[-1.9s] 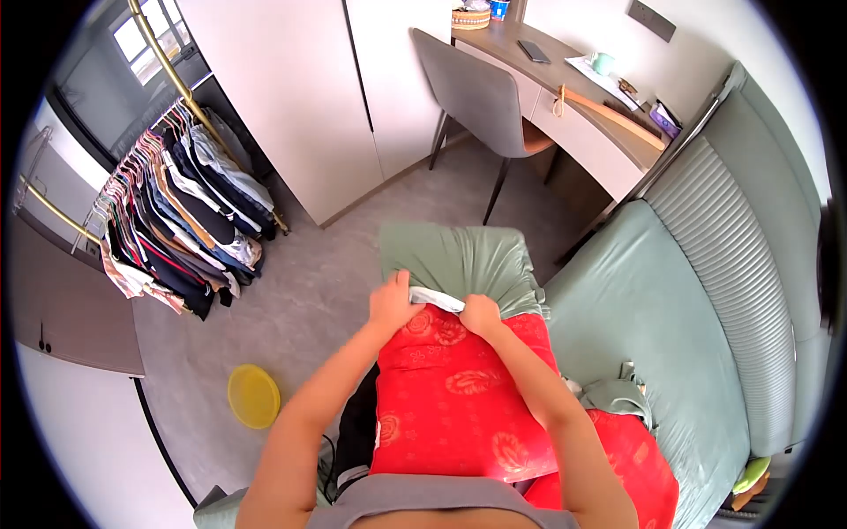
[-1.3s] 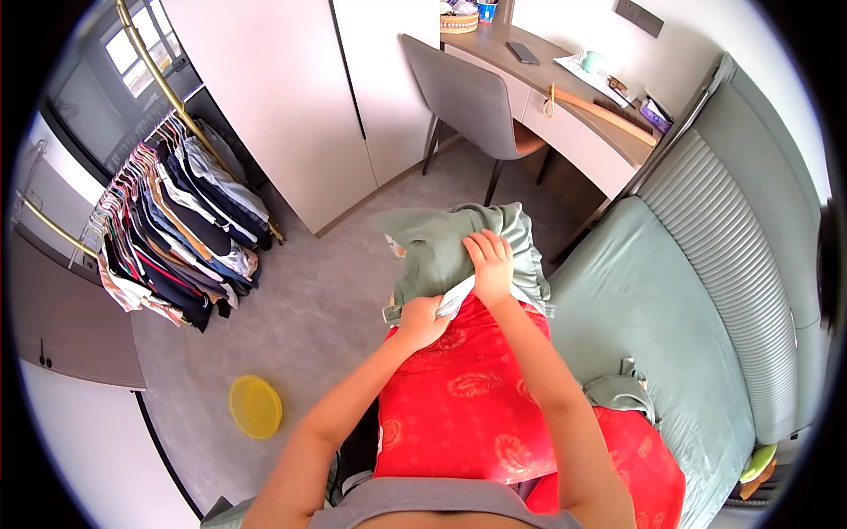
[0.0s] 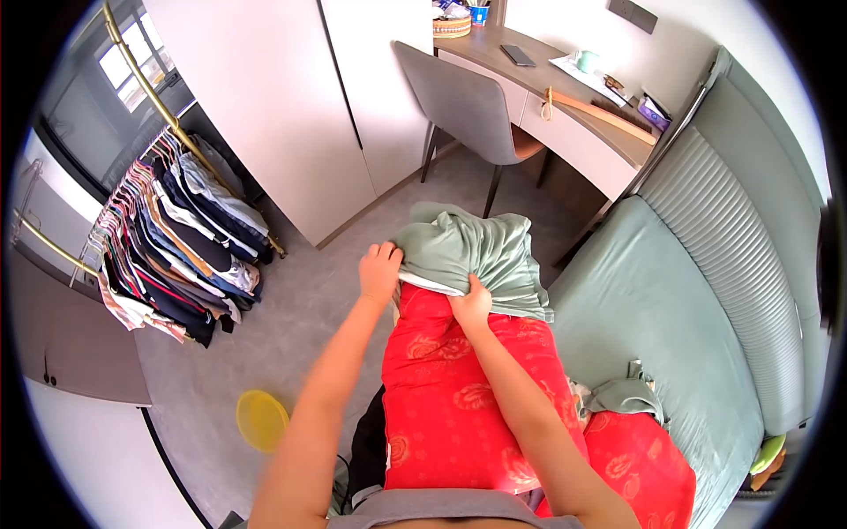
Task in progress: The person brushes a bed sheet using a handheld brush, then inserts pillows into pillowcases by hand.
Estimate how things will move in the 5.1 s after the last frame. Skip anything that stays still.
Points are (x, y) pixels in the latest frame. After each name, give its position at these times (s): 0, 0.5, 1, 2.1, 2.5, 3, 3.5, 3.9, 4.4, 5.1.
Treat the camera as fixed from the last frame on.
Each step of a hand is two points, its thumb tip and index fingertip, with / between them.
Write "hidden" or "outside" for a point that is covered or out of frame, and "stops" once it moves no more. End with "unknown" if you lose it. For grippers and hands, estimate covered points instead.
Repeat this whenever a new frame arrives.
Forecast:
green and orange-print pillowcase: (474, 257) (439, 280) (459, 265) (457, 260) (449, 264) (439, 260) (475, 270) (465, 274) (473, 276) (475, 264)
left hand: (397, 261)/(399, 256) (400, 350)/(406, 345) (439, 304)/(438, 295) (540, 287)/(544, 279) (513, 307)/(518, 301) (476, 292)/(482, 254) (495, 305)/(501, 291) (496, 346)/(496, 329) (491, 328)/(490, 325) (401, 291)/(411, 281)
right hand: (449, 286)/(465, 279) (452, 283)/(453, 277) (456, 322)/(452, 307) (492, 310)/(499, 289) (510, 277)/(519, 244) (497, 274)/(495, 263) (515, 323)/(528, 310) (521, 313)/(525, 298) (511, 330)/(521, 310) (513, 325)/(520, 318)

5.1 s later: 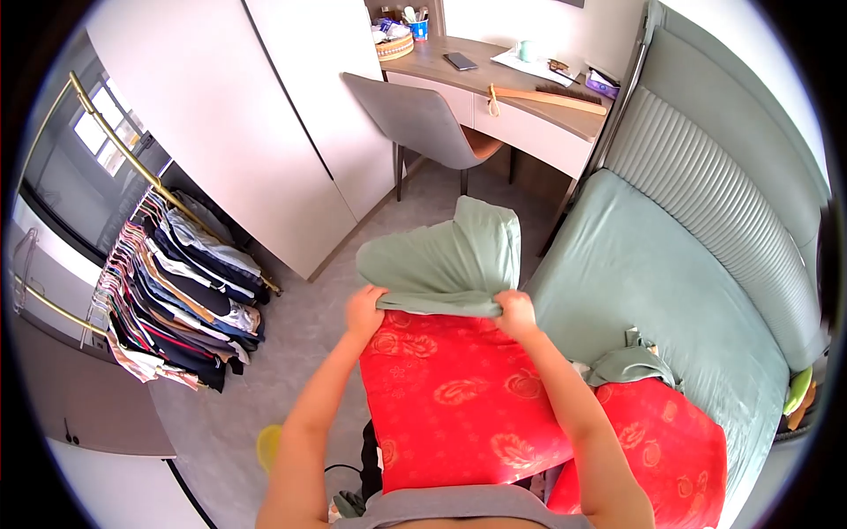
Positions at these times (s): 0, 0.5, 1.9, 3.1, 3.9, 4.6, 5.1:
green and orange-print pillowcase: (443, 264) (442, 264) (427, 270) (434, 273) (446, 257) (439, 262) (421, 283)
left hand: (380, 301)/(387, 291) (468, 306)/(470, 287) (437, 335)/(427, 334) (383, 310)/(374, 302) (402, 315)/(398, 311) (413, 322)/(410, 307) (412, 360)/(409, 350)
right hand: (492, 315)/(497, 307) (401, 333)/(410, 307) (448, 289)/(447, 278) (448, 347)/(442, 335) (448, 286)/(455, 279) (457, 327)/(463, 320) (498, 293)/(507, 278)

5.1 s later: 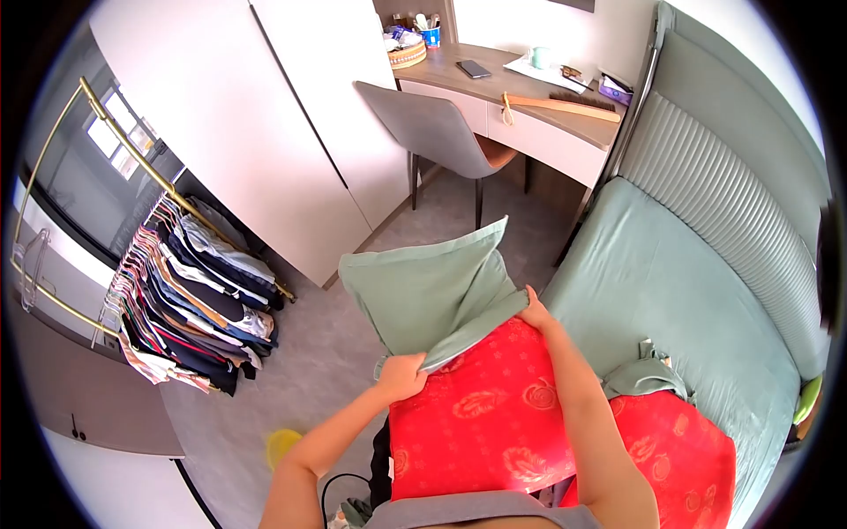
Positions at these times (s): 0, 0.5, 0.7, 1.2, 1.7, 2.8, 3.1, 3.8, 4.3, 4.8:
red patterned pillow: (482, 403) (480, 405) (477, 409) (476, 410) (483, 415) (560, 347) (575, 333) (598, 298) (574, 337) (563, 376)
green and orange-print pillowcase: (434, 295) (442, 267) (438, 278) (424, 286) (455, 294) (608, 255) (610, 253) (617, 232) (607, 253) (608, 279)
left hand: (424, 372)/(422, 362) (482, 278)/(485, 262) (510, 318)/(508, 309) (472, 325)/(442, 297) (471, 316)/(468, 307) (508, 335)/(488, 308) (515, 309)/(516, 303) (533, 261)/(535, 256) (499, 317)/(501, 318) (479, 343)/(486, 327)
right hand: (512, 305)/(521, 290) (482, 318)/(486, 292) (486, 324)/(487, 304) (480, 291)/(476, 282) (515, 360)/(515, 340) (625, 341)/(649, 326) (507, 384)/(526, 335) (629, 331)/(635, 323) (541, 364)/(543, 349) (599, 360)/(609, 352)

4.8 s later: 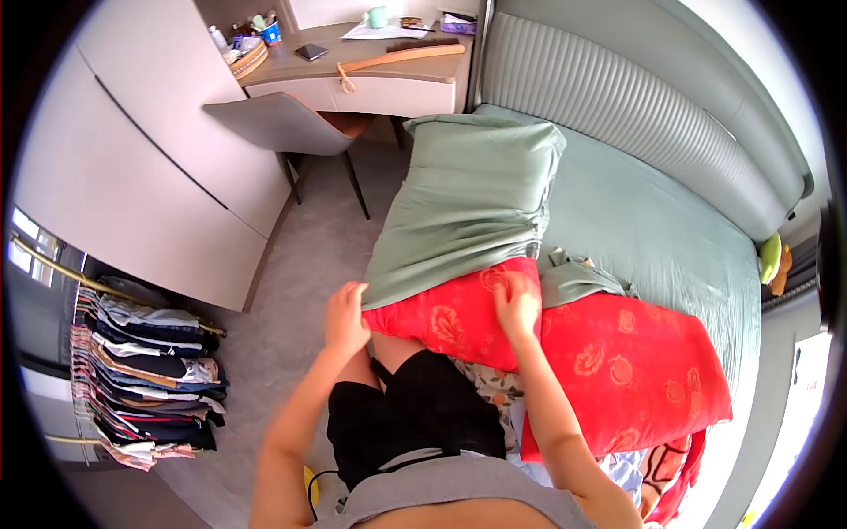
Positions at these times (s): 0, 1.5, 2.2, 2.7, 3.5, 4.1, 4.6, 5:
red patterned pillow: (463, 315) (489, 341) (448, 351) (459, 310) (440, 336) (381, 307) (419, 348) (419, 348)
green and orange-print pillowcase: (470, 205) (487, 232) (477, 242) (483, 224) (460, 245) (460, 247) (450, 255) (446, 257)
left hand: (365, 311)/(363, 294) (463, 317)/(478, 298) (377, 313)/(375, 302) (374, 254)/(372, 245) (326, 292)/(324, 286) (351, 306)/(354, 298) (339, 329)/(342, 318) (337, 331)/(340, 325)
right hand: (499, 286)/(507, 276) (561, 321)/(580, 294) (545, 276)/(560, 282) (574, 253)/(580, 259) (512, 331)/(510, 318) (419, 301)/(397, 279) (366, 329)/(374, 321) (341, 330)/(351, 326)

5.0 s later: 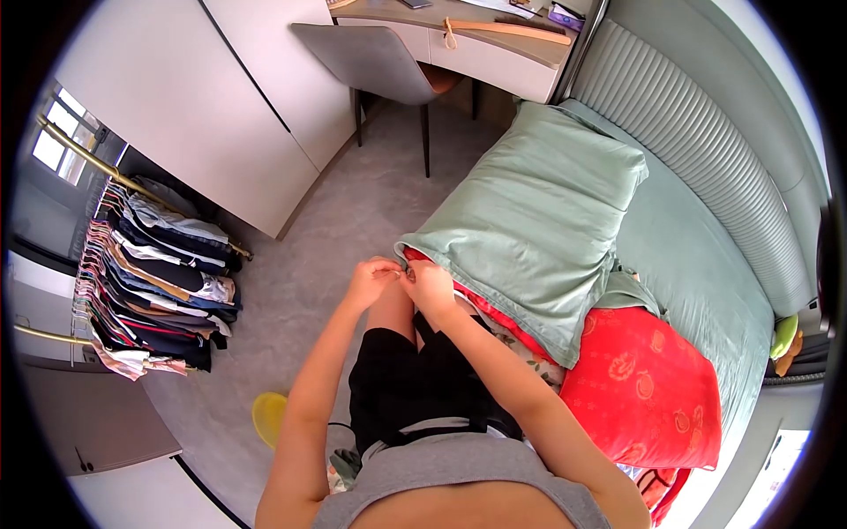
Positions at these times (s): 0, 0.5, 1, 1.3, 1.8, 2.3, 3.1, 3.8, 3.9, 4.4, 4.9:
red patterned pillow: (483, 308) (483, 308) (483, 308) (483, 308) (483, 308) (495, 288) hidden hidden hidden (525, 286) (595, 242)
green and orange-print pillowcase: (532, 227) (529, 226) (528, 228) (528, 229) (531, 230) (537, 221) (528, 228) (533, 219) (534, 216) (526, 175) (556, 137)
left hand: (395, 275)/(399, 269) (393, 276)/(397, 269) (387, 270)/(391, 265) (377, 261)/(380, 257) (381, 251)/(384, 246) (461, 284)/(467, 268) (434, 284)/(430, 284) (445, 256)/(444, 263) (453, 251)/(451, 257) (468, 194)/(468, 205) (514, 170)/(508, 208)
right hand: (402, 273)/(413, 273) (407, 273)/(414, 271) (407, 274)/(413, 277) (421, 285)/(424, 281) (467, 306)/(472, 308) (522, 297)/(520, 271) (500, 333)/(499, 316) (499, 297)/(501, 270) (500, 296)/(509, 266) (462, 229)/(470, 224) (527, 208)/(538, 207)

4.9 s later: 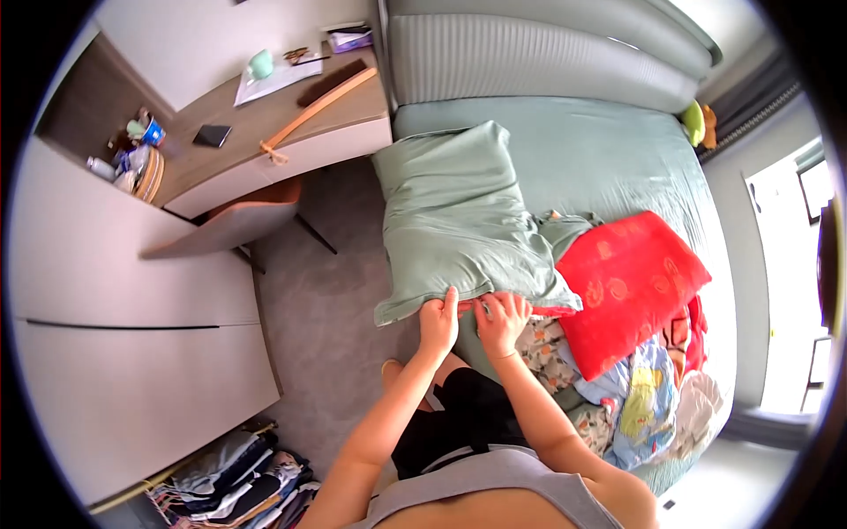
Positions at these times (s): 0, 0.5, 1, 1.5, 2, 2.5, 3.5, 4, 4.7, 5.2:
red patterned pillow: (543, 311) (583, 339) (613, 367) (697, 286) (661, 259) (718, 212) hidden hidden hidden hidden
green and orange-print pillowcase: (457, 227) (505, 246) (527, 269) (605, 224) (563, 220) (644, 119) (607, 192) (625, 206) (630, 105) (553, 236)
left hand: (452, 286)/(464, 307) (498, 317)/(495, 339) (486, 292)/(479, 316) (548, 124)/(554, 157) (565, 199)/(576, 179) (594, 41)/(595, 55) (636, 152)/(632, 142) (666, 228)/(673, 219) (689, 70)/(694, 67) (499, 182)/(502, 174)
right hand: (478, 302)/(487, 299) (530, 337)/(533, 337) (588, 360)/(587, 365) (642, 312)/(667, 298) (653, 284)/(658, 283) (708, 242)/(719, 235) (659, 248)/(662, 255) (710, 302)/(711, 306) (628, 206)/(644, 196) (585, 286)/(596, 297)

